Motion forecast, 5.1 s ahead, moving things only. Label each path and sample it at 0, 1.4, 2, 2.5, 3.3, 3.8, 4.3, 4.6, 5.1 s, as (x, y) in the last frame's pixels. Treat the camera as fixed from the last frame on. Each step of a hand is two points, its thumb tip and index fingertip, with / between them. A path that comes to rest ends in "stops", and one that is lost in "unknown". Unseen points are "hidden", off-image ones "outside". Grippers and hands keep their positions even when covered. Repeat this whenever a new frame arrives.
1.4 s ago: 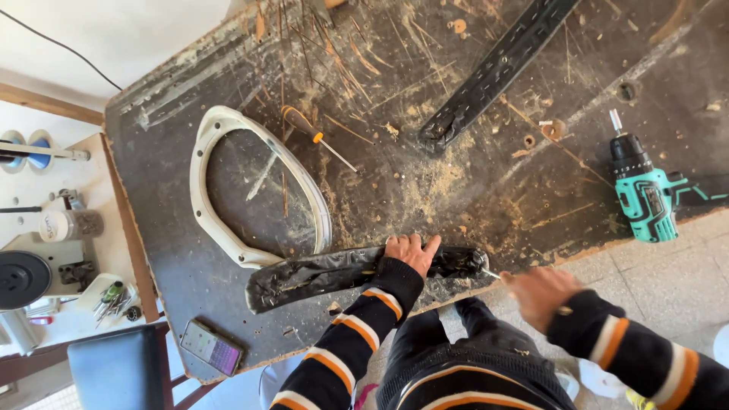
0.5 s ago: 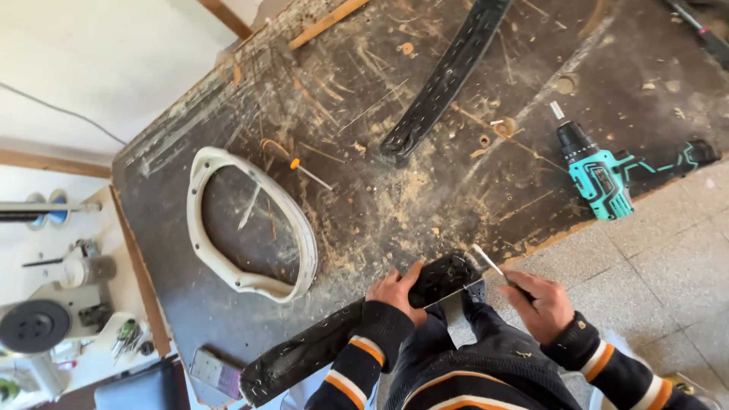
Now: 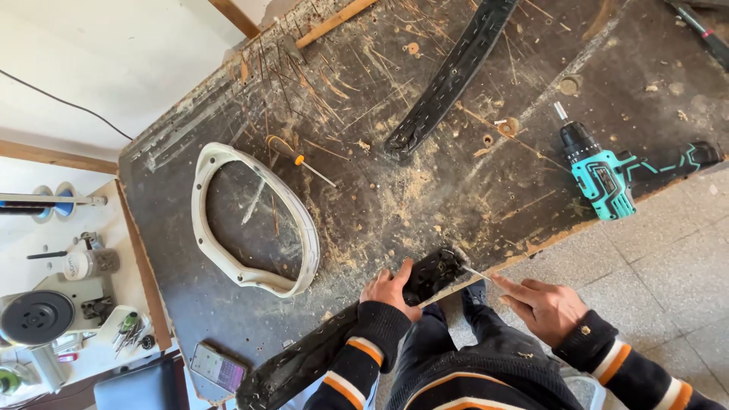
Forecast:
black vinyl-covered armrest pad: (347, 327) (360, 326) (370, 331) (372, 329) (378, 326) (430, 320) (381, 336) stops
dark-handled screwdriver: (501, 285) (508, 296) (505, 303) (490, 302) (490, 289) (486, 276) (481, 248) (481, 263) (475, 278)
left hand: (419, 311)/(409, 259) (429, 307)/(416, 253) (430, 312)/(417, 266) (427, 302)/(416, 255) (441, 297)/(416, 249) (458, 300)/(431, 257) (447, 309)/(432, 257) (449, 313)/(431, 261) (448, 317)/(430, 266)
right hand: (507, 300)/(494, 275) (507, 304)/(504, 296) (502, 311)/(511, 310) (484, 307)/(491, 307) (482, 293)/(488, 290) (481, 290)/(486, 286) (471, 265)/(491, 246) (489, 269)/(491, 259) (482, 275)/(480, 266)

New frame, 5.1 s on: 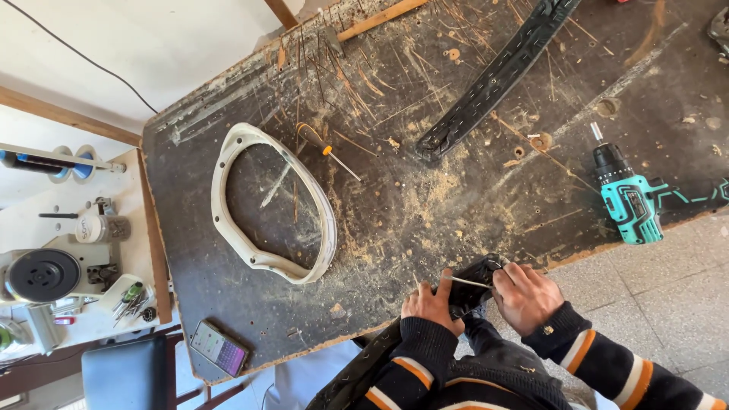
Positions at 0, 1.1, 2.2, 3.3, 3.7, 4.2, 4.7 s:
black vinyl-covered armrest pad: (392, 337) (411, 237) (431, 226) (419, 228) (422, 227) (415, 229) (428, 224)
dark-handled screwdriver: (491, 287) (470, 326) (475, 325) (468, 313) (465, 312) (460, 315) (464, 291)
left hand: (460, 323)/(446, 270) (439, 309)/(442, 312) (432, 304)/(434, 312) (430, 305)/(434, 303) (431, 304)/(433, 302) (428, 304)/(435, 305) (424, 307)/(423, 309)
right hand: (498, 285)/(497, 276) (459, 340)/(461, 330) (499, 337)/(464, 322) (482, 330)/(462, 309) (478, 326)/(459, 311) (470, 330)/(453, 311) (475, 311)/(458, 291)

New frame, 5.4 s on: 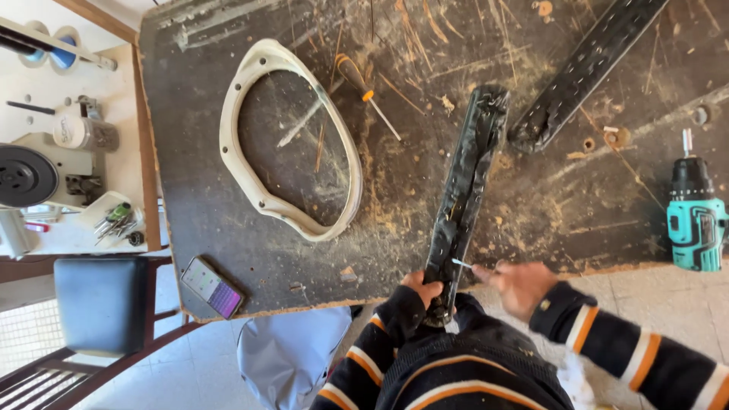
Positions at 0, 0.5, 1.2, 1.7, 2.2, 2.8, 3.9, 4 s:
black vinyl-covered armrest pad: (461, 203) (464, 201) (464, 200) (448, 205) (463, 205) (465, 203) (469, 224) (467, 224)
dark-handled screwdriver: (483, 271) (491, 274) (490, 273) (484, 268) (486, 264) (481, 257) (498, 271) (498, 272)
left hand: (450, 282)/(441, 275) (443, 282)/(437, 282) (443, 285)/(438, 288) (441, 287)/(438, 290) (438, 283)/(427, 285) (440, 285)/(432, 288) (429, 297)/(419, 288) (430, 298)/(421, 294)
right hand: (496, 281)/(481, 275) (503, 288)/(483, 273) (504, 291)/(484, 277) (489, 290)/(483, 266) (501, 280)/(477, 260) (495, 268)/(471, 251) (502, 291)/(491, 266) (504, 290)/(490, 265)

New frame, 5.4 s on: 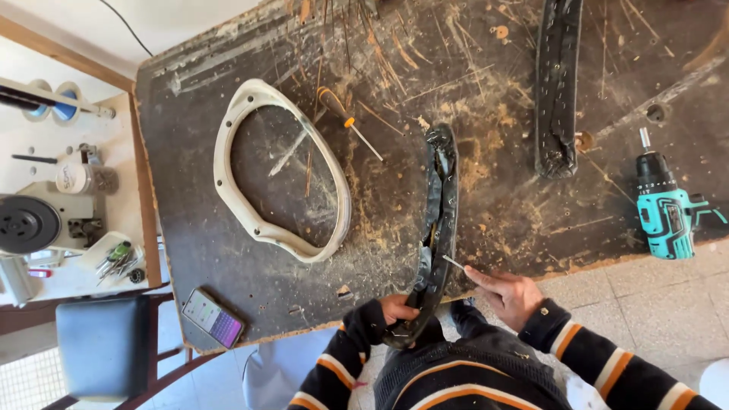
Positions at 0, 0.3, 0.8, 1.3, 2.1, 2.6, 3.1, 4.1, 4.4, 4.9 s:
black vinyl-covered armrest pad: (440, 237) (440, 238) (444, 235) (445, 231) (450, 254) (453, 256) (458, 269) (439, 247) (425, 248) (410, 238)
dark-handled screwdriver: (474, 273) (465, 300) (493, 278) (492, 270) (498, 287) (494, 287) (493, 277) (521, 212) (501, 217) (505, 223)
left hand: (418, 317)/(426, 315) (412, 319)/(419, 316) (386, 278)/(383, 257) (454, 270)/(426, 225) (442, 287)/(441, 238) (445, 271)/(443, 241) (469, 292)/(463, 270) (430, 269)/(417, 230) (430, 278)/(420, 226) (407, 271)/(398, 220)
right hand: (481, 293)/(467, 270) (466, 310)/(461, 282) (501, 296)/(488, 270) (498, 288)/(488, 265) (509, 302)/(494, 279) (504, 302)/(489, 282) (499, 296)/(492, 270) (495, 206)/(505, 249) (490, 221)/(493, 244) (481, 217)/(499, 241)

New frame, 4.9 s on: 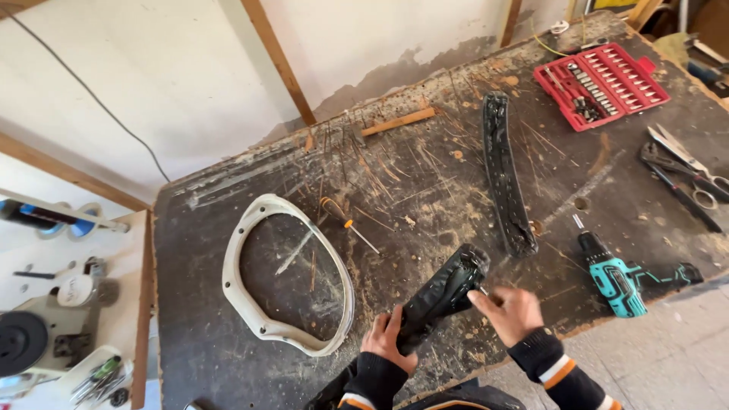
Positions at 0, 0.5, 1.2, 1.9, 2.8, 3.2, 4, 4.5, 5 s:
black vinyl-covered armrest pad: (412, 321) (386, 330) (374, 348) (401, 355) (424, 308) (410, 308) (410, 307) (406, 300) (404, 297)
left hand: (414, 355)/(400, 305) (380, 353)/(375, 310) (368, 370)/(369, 327) (428, 338)/(417, 344) (416, 281)/(404, 296) (391, 283)/(373, 288) (426, 360)/(403, 358) (405, 354)/(402, 359) (404, 332)/(412, 302)
right hand: (472, 292)/(490, 312) (487, 285)/(490, 289) (471, 302)/(468, 294) (481, 311)/(475, 308) (418, 265)/(435, 263) (396, 267)/(418, 259) (416, 305)/(422, 291) (423, 336)/(423, 323) (425, 347)/(434, 314)

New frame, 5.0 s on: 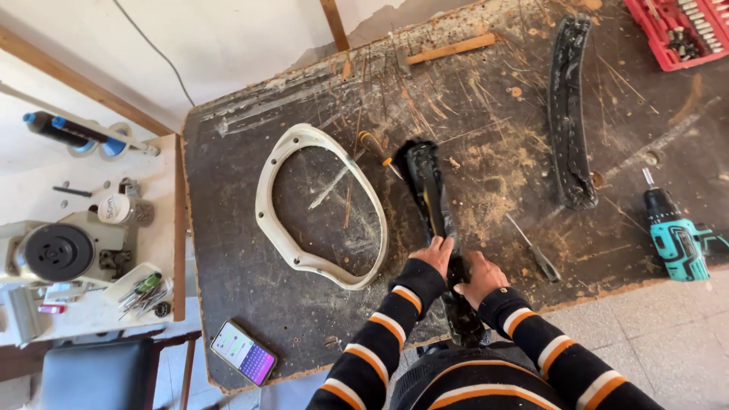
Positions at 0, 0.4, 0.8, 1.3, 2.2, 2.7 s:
left hand: (441, 273)/(451, 244) (434, 281)/(425, 281) (456, 311)/(438, 317) (466, 331)/(460, 345) (461, 329)/(463, 339) (449, 320)/(453, 324)
right hand: (458, 289)/(470, 259) (457, 286)/(469, 279) (453, 287)/(473, 277) (465, 308)/(481, 307) (476, 342)/(476, 325) (470, 325)/(471, 323)

